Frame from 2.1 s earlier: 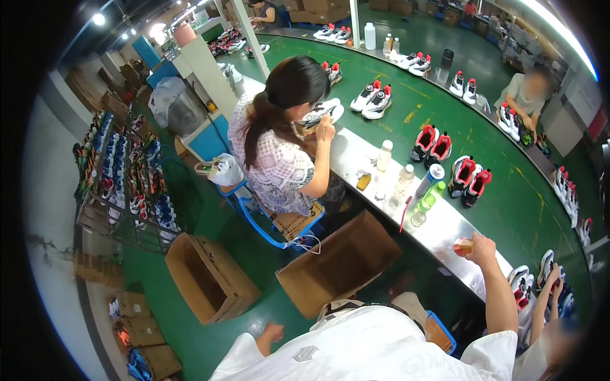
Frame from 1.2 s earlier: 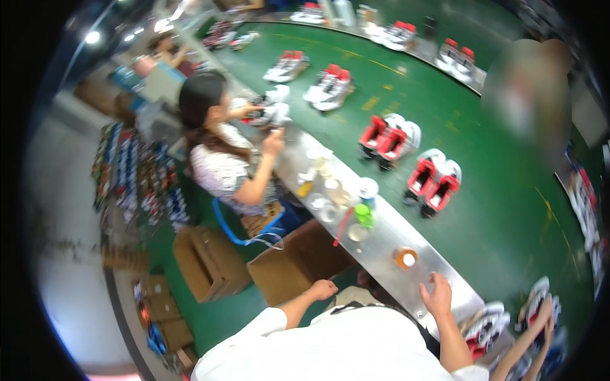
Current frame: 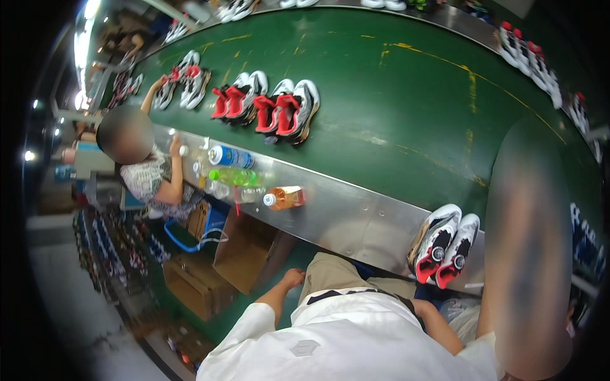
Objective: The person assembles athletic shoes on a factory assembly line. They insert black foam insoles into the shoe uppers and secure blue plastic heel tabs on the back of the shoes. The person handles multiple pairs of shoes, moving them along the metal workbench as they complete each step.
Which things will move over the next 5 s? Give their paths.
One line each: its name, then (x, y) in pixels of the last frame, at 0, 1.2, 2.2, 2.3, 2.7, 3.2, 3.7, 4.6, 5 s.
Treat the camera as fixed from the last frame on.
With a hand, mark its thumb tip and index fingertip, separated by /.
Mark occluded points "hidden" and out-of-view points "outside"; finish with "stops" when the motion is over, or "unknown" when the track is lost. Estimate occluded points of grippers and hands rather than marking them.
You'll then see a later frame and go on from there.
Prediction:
pair of white, black and red sneakers: (443, 246) (443, 246) (444, 233) (433, 206) (357, 100) (349, 90) stops
white, black and red sneaker: (229, 97) (229, 97) (229, 97) (229, 97) (229, 97) (229, 97) (229, 97) (213, 94) (208, 88)
white, black and red sneaker: (248, 98) (248, 98) (248, 98) (248, 98) (248, 98) (248, 98) (248, 98) (232, 95) (223, 94)
white, black and red sneaker: (274, 110) (274, 110) (274, 110) (274, 110) (274, 110) (272, 104) (396, 176) (460, 248) (467, 255)
white, black and red sneaker: (298, 111) (298, 111) (298, 111) (298, 111) (298, 111) (296, 97) (428, 169) (480, 263) (484, 270)
right hand: (393, 309)/(392, 311) (397, 299)/(399, 297) (431, 260)/(449, 249) (426, 242)/(441, 229) (335, 101)/(348, 80) (269, 134)/(281, 117) (399, 219)/(413, 201) (436, 289)/(452, 282) (444, 294)/(460, 283)

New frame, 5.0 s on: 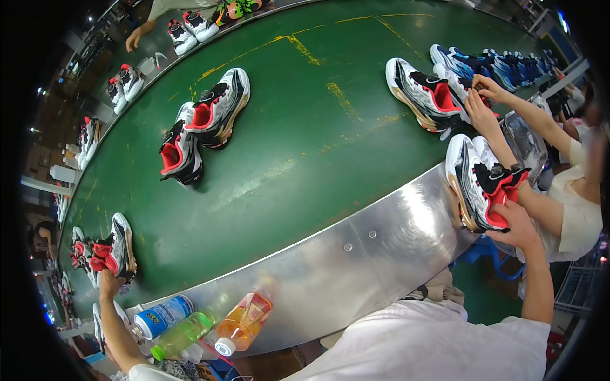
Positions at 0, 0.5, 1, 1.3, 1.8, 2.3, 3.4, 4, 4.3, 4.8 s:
white, black and red sneaker: (102, 252) hidden (322, 234) (331, 277) (343, 264) (342, 275) (348, 281) stops
white, black and red sneaker: (121, 248) (49, 203) (405, 235) (416, 290) (434, 278) stops
white, black and red sneaker: (502, 176) (498, 178) (512, 193) stops
left hand: (123, 280)/(115, 279) (60, 276)/(52, 258) (365, 305)/(361, 299) (398, 303)/(387, 295) (335, 288)/(325, 280) (340, 280)/(327, 275) (339, 296)/(337, 299) (348, 291)/(329, 288) (347, 294)/(332, 290) (341, 296)/(332, 288)
right hand: (490, 237)/(495, 212) (502, 234)/(503, 204) (457, 259)/(464, 222) (406, 278)/(395, 243) (356, 277)/(349, 285) (351, 285)/(332, 284) (348, 302)/(356, 281) (354, 305)/(362, 284) (353, 305)/(366, 283) (355, 310)/(360, 289)

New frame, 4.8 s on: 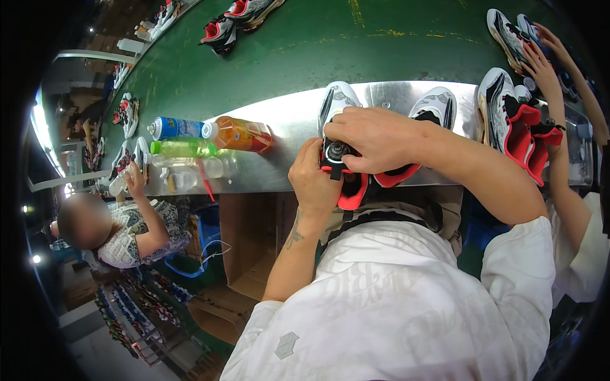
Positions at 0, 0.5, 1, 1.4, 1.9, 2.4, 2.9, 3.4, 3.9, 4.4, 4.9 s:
white, black and red sneaker: (342, 148) (342, 147) (345, 143) (347, 142) (329, 129) stops
white, black and red sneaker: (421, 127) (421, 127) (421, 127) (421, 127) (421, 127) (437, 151) (423, 149) (417, 143) (423, 147) (415, 148) (423, 161)
left hand: (333, 158)/(326, 140) (340, 162)/(326, 141) (336, 163)/(327, 136) (332, 168)/(327, 140) (327, 149)/(306, 115) (427, 151)/(449, 129) (409, 152)/(406, 110) (411, 150)/(410, 130) (412, 142)/(410, 124) (406, 157)/(402, 139) (401, 176)/(401, 144)
right hand: (334, 158)/(348, 143) (332, 160)/(351, 146) (346, 178)/(369, 157) (361, 163)/(366, 145) (462, 136)/(452, 119) (425, 188)/(448, 150) (429, 181)/(431, 147) (418, 142)/(424, 137) (425, 140)/(437, 132) (408, 153)/(429, 147) (412, 184)/(424, 168)

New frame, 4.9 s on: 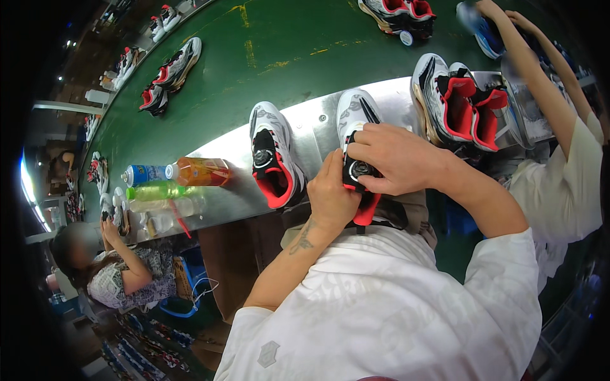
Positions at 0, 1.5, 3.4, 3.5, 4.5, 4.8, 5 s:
white, black and red sneaker: (360, 157) (358, 150) (234, 66) stops
white, black and red sneaker: (442, 101) (442, 101) (422, 100) (411, 103) (341, 144) (331, 144) (321, 163)
left hand: (353, 178)/(344, 149) (353, 165)/(343, 141) (353, 141)/(344, 127) (355, 140)/(345, 125) (340, 140)/(355, 134) (325, 154)/(341, 138) (309, 159)/(298, 132)
right hand: (357, 181)/(366, 164) (357, 145)/(370, 142) (427, 87)/(422, 73) (418, 90)/(412, 76) (355, 145)/(356, 114) (341, 166)/(343, 133) (342, 160)/(331, 131)

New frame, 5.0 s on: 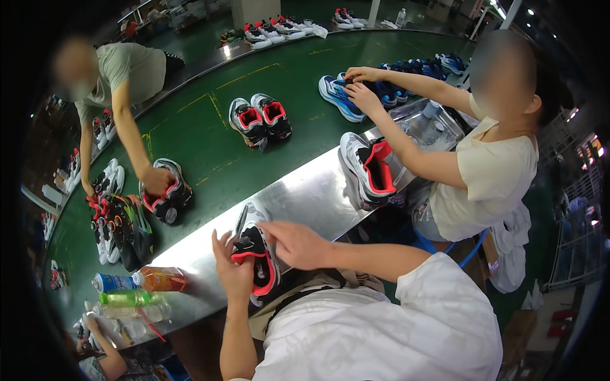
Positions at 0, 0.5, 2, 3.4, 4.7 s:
white, black and red sneaker: (255, 252) (260, 248) (267, 251) (275, 252) (275, 247)
left hand: (247, 253)/(233, 232) (250, 252)/(245, 241) (263, 262)/(254, 249) (269, 263)/(261, 242) (275, 266)/(262, 248)
right hand: (271, 246)/(257, 225) (252, 247)/(260, 240) (262, 260)/(272, 248) (272, 265)/(276, 250) (294, 256)/(294, 249)

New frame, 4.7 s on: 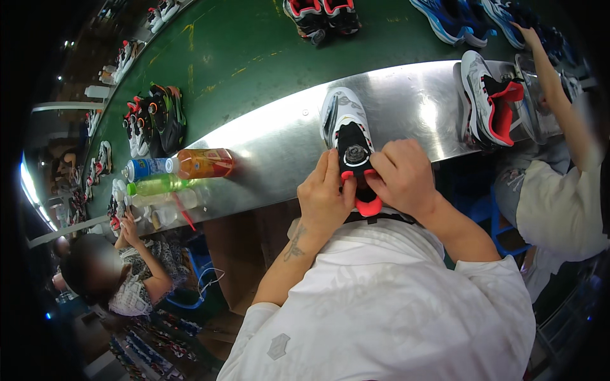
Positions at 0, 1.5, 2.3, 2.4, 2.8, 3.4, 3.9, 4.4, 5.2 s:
white, black and red sneaker: (352, 150) (284, 131) stops
white, black and red sneaker: (488, 101) (372, 137) (373, 138) (372, 140) (359, 142) stops
left hand: (345, 174)/(336, 149) (352, 145)/(349, 129) (366, 154)/(395, 131) (362, 149)/(379, 111) (353, 147)/(347, 130) (348, 151)/(344, 140) (356, 155)/(348, 132) (359, 156)/(351, 131) (359, 161)/(347, 127)
right hand: (373, 171)/(378, 164) (362, 142)/(345, 141) (382, 159)/(387, 125) (380, 170)/(381, 130) (374, 136)/(359, 122) (366, 152)/(372, 137) (357, 152)/(370, 138) (362, 153)/(373, 141) (358, 157)/(365, 139)

